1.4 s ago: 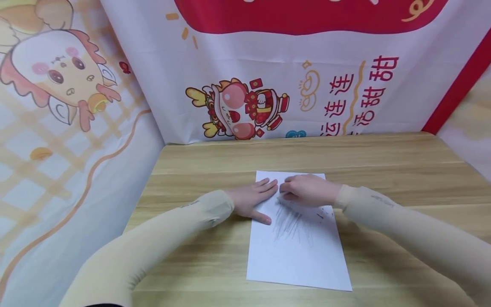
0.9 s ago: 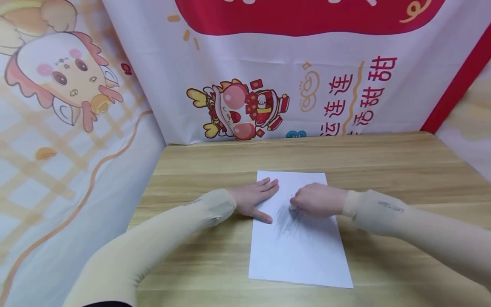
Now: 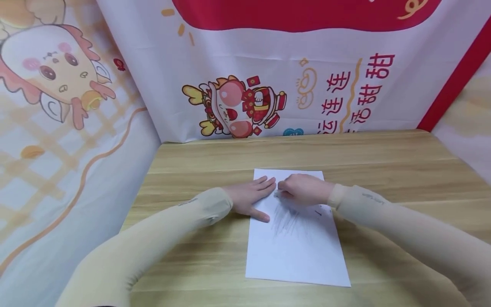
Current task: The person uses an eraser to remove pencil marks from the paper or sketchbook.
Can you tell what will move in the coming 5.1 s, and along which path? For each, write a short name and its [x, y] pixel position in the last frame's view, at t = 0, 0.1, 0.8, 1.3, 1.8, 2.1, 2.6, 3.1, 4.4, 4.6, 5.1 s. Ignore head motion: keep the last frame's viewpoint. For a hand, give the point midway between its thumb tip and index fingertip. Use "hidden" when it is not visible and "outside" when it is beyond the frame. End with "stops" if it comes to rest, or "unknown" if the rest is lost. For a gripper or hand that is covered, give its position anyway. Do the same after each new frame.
small white eraser: [278, 194] [280, 198] [276, 196] [275, 195] [279, 197] [293, 204] [291, 204] [291, 203] [278, 201] [284, 203] [288, 206]
right hand: [278, 196] [280, 199] [276, 199] [276, 199] [280, 201] [291, 206] [292, 205] [290, 205] [278, 202] [281, 204] [288, 208]

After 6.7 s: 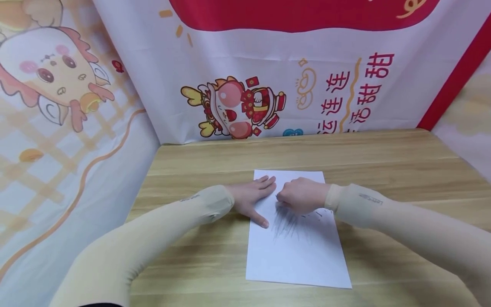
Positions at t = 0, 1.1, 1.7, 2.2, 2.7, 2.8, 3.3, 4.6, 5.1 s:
small white eraser: [278, 204] [300, 211] [275, 200] [291, 210] [314, 219] [314, 220] [277, 202] [273, 203] [296, 215]
right hand: [278, 205] [301, 211] [274, 200] [292, 212] [316, 220] [316, 219] [275, 203] [274, 205] [296, 216]

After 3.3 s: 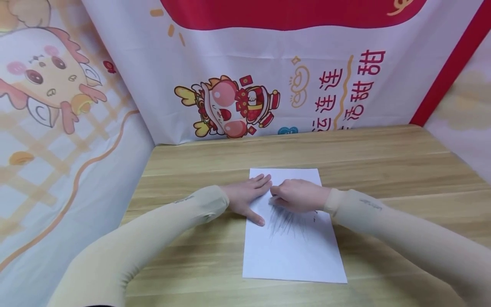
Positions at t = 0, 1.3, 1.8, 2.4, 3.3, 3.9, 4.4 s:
small white eraser: [272, 200] [269, 201] [291, 213] [290, 204] [275, 207] [278, 208] [304, 212]
right hand: [270, 201] [270, 203] [292, 214] [290, 209] [276, 209] [279, 209] [302, 213]

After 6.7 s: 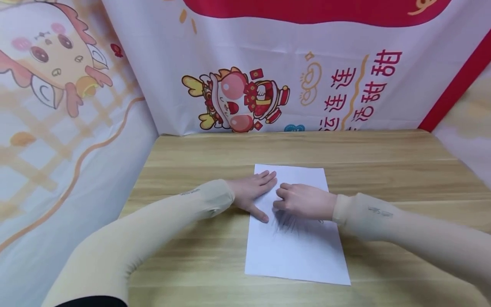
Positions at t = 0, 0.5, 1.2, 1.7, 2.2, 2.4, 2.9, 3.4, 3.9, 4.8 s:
small white eraser: [275, 210] [295, 209] [276, 206] [280, 206] [293, 210] [275, 205] [307, 210] [296, 212] [303, 208] [308, 211]
right hand: [280, 208] [293, 211] [279, 209] [281, 209] [291, 212] [280, 208] [306, 212] [299, 216] [303, 213] [307, 214]

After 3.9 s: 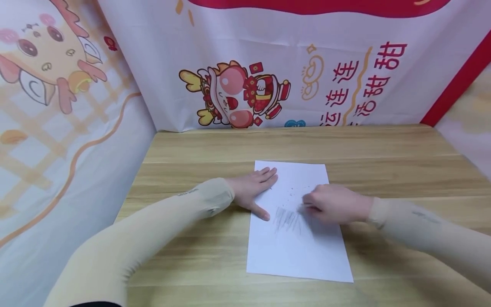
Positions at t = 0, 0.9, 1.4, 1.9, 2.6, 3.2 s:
small white eraser: [305, 206] [310, 209] [292, 210] [274, 204] [278, 200] [279, 190]
white paper sheet with pencil marks: [295, 217] [295, 217] [295, 217] [295, 213] [298, 215] [296, 204]
left hand: [270, 196] [270, 196] [270, 195] [270, 195] [271, 194] [271, 208]
right hand: [305, 212] [309, 212] [291, 212] [281, 207] [280, 201] [279, 194]

